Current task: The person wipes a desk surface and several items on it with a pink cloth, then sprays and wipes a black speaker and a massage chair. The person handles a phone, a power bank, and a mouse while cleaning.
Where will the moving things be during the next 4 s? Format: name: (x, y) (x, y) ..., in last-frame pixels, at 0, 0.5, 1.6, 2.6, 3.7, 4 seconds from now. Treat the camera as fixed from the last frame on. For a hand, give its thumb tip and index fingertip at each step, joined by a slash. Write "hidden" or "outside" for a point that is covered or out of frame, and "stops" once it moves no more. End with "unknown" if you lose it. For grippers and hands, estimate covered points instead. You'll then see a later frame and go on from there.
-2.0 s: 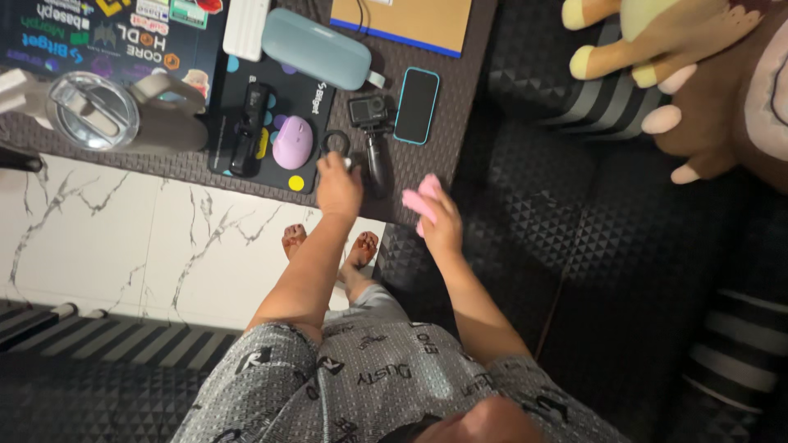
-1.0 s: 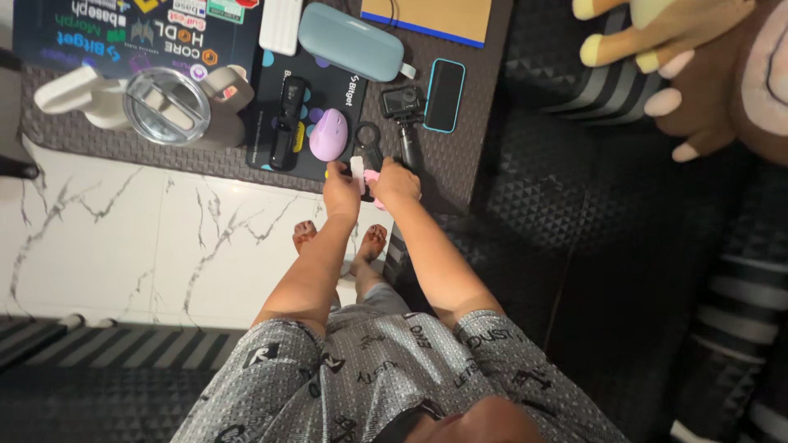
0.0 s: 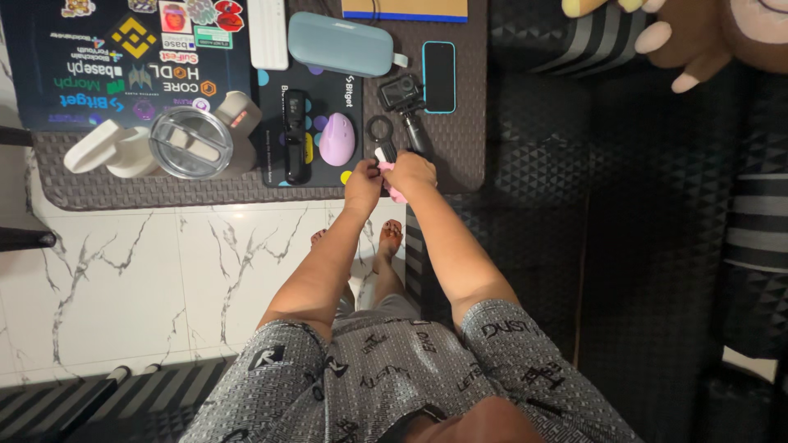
pink cloth: (393, 182) (457, 141) (477, 31) outside outside outside
left hand: (379, 178)/(373, 163) (394, 182)/(387, 156) (422, 122)/(403, 107) (329, 77)/(316, 58) outside outside
right hand: (382, 173)/(399, 166) (450, 143)/(451, 139) (476, 33)/(475, 10) outside outside outside

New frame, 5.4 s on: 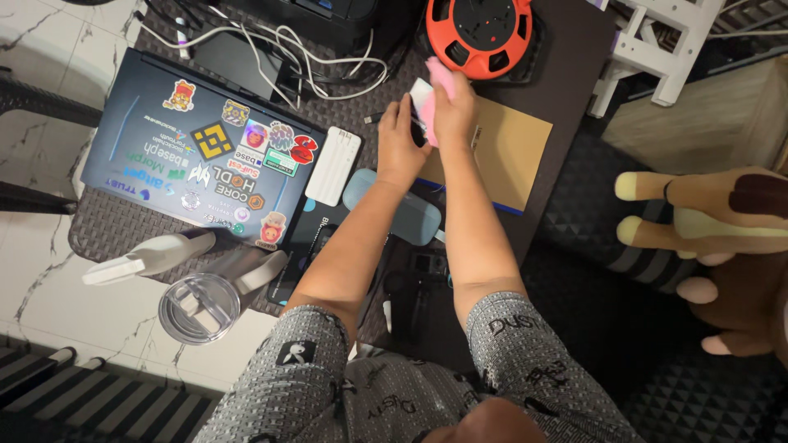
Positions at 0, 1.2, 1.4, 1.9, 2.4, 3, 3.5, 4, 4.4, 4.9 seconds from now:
pink cloth: (437, 96) (349, 124) (336, 135) (337, 132) (343, 125) (413, 123) (424, 173) (381, 202) stops
black phone-sized device with logo stickers: (421, 106) (405, 103) stops
white power bank: (332, 166) (329, 166) (327, 170) (331, 164) (341, 162) (367, 135) (352, 144) (336, 150) (342, 156) (339, 155)
left hand: (431, 141)/(404, 94) (341, 202)/(319, 198) (333, 193)/(316, 192) (334, 182)/(328, 170) (349, 190)/(343, 170) (361, 179)/(357, 154) (349, 180)/(344, 165) (337, 176)/(335, 165) (341, 183)/(336, 179) (345, 183)/(335, 182)
right hand: (439, 81)/(444, 66) (346, 117)/(353, 100) (324, 123)/(333, 112) (328, 120)/(335, 104) (330, 138)/(322, 122) (423, 67)/(394, 74) (440, 159)/(437, 149) (382, 234)/(372, 186) (384, 231)/(367, 192) (386, 231)/(368, 197)

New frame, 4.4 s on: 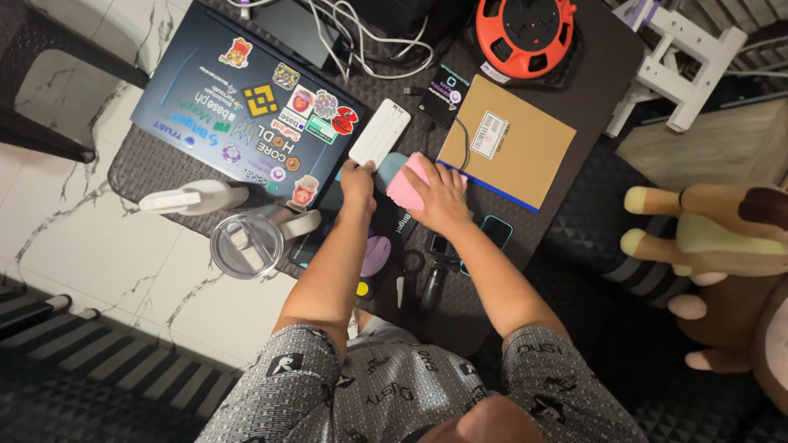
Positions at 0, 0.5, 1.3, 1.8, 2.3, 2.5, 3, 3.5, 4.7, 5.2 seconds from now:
pink cloth: (414, 182) (415, 182) (403, 198) (122, 214) (144, 187) outside outside outside outside outside
white power bank: (379, 134) (376, 133) (360, 140) (360, 140) (360, 140) (360, 140) hidden hidden hidden hidden
white spray bottle: (196, 197) (196, 197) (196, 197) (196, 197) (167, 210) (27, 223) outside outside outside outside
left hand: (372, 161)/(367, 156) (376, 161)/(365, 160) (408, 288)/(409, 240) (82, 291)/(56, 251) (91, 240)/(86, 210) outside outside outside outside outside
right hand: (412, 208)/(404, 168) (413, 209)/(403, 173) (407, 228)/(397, 198) (137, 233)/(115, 223) (154, 193)/(133, 172) (1, 212)/outside outside outside outside outside

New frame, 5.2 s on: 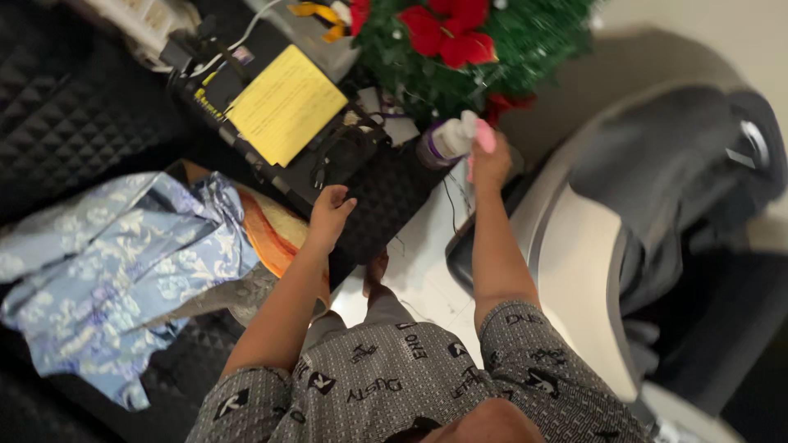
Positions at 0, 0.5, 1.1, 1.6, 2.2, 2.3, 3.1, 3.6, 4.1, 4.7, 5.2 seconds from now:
pink cloth: (483, 140) (491, 128) (492, 160) (431, 183) (416, 153) (404, 165) (333, 170) (351, 170) (353, 159) (383, 150) (429, 166)
black power adapter with coiled cable: (345, 150) (345, 150) (352, 147) (365, 134) (393, 168) (384, 166) (289, 232) (361, 213) (428, 168) (416, 172) (378, 198)
left hand: (353, 201)/(346, 191) (322, 184)/(302, 176) (351, 181)/(328, 139) (365, 160)/(352, 143) (389, 186)/(379, 175) (385, 185)/(369, 168) (291, 268)/(261, 214) (363, 248)/(336, 195) (428, 200)/(400, 146) (413, 203)/(387, 163) (366, 218)/(361, 176)
right hand: (475, 139)/(483, 133) (479, 127)/(489, 118) (484, 148)/(496, 143) (452, 175)/(446, 169) (408, 157)/(423, 139) (409, 173)/(416, 157) (321, 193)/(317, 172) (347, 177)/(334, 162) (344, 171)/(334, 161) (382, 158)/(370, 144) (424, 159)/(426, 153)

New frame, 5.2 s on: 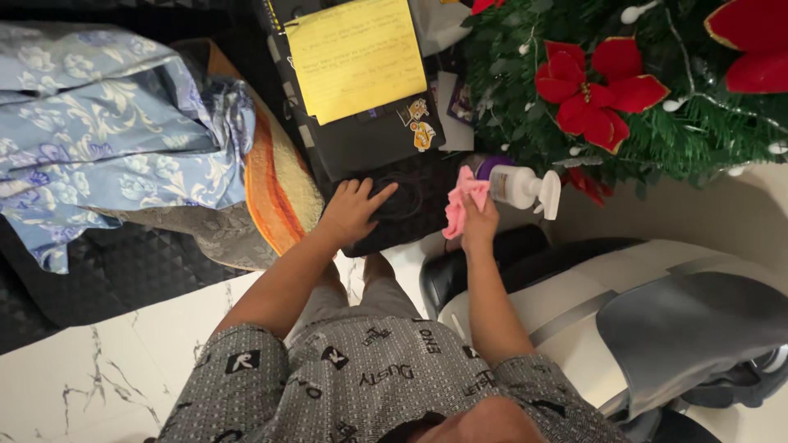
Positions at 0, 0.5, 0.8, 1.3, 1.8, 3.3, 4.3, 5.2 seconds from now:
pink cloth: (465, 201) (450, 98) (429, 88) (364, 147) (430, 126) (403, 90) (406, 105) (306, 102)
yellow paper notes: (357, 57) (357, 57) (357, 53) (274, 97) (149, 138) stops
black portable drive with blue logo: hidden hidden hidden hidden (367, 97) (317, 153) (332, 129) (273, 183)
small black device with teal label: hidden hidden hidden hidden (303, 81) (303, 81) (303, 81) (239, 156)
left hand: (374, 224)/(394, 183) (363, 185)/(353, 149) (322, 93)/(307, 84) (227, 144)/(219, 129) (144, 173)/(97, 156) (323, 182)/(279, 143) (331, 160)/(301, 115) (254, 211)/(253, 174)
right hand: (465, 192)/(470, 185) (448, 86)/(454, 70) (424, 79)/(423, 69) (355, 133)/(358, 131) (425, 107)/(443, 100) (392, 118)/(386, 95) (398, 131)/(384, 108) (310, 132)/(292, 108)

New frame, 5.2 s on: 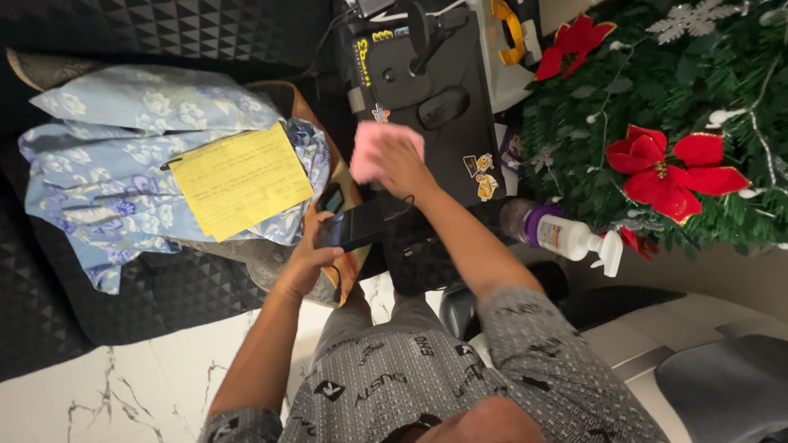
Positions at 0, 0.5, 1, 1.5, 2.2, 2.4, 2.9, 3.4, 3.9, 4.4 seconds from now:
pink cloth: (384, 150) (382, 138) (410, 162) (471, 155) (470, 31) (461, 21) (463, 39) (383, 118) (364, 83) (446, 85)
black portable drive with blue logo: (353, 226) (319, 215) (282, 210) (273, 188) (287, 190) stops
black computer mouse: (443, 107) (443, 107) (443, 107) (443, 107) (456, 134) (447, 164) stops
black phone stand: (406, 62) (406, 62) (406, 62) (406, 62) (406, 62) (406, 62) (407, 56) (289, 170) (297, 163) (343, 81)
left hand: (337, 253)/(333, 215) (325, 236)/(296, 209) (300, 227)/(253, 217) (303, 202)/(248, 189) (452, 163)/(450, 121) (447, 187)/(444, 146) (438, 51)/(427, 55) (319, 149)/(315, 149) (330, 146)/(321, 148) (376, 74)/(371, 75)
right hand: (383, 177)/(371, 155) (380, 167)/(368, 146) (411, 188)/(393, 170) (468, 174)/(457, 157) (471, 59)/(470, 34) (445, 60)/(444, 29) (444, 71)/(447, 37) (391, 141)/(372, 122) (366, 109)/(348, 86) (435, 110)/(440, 80)

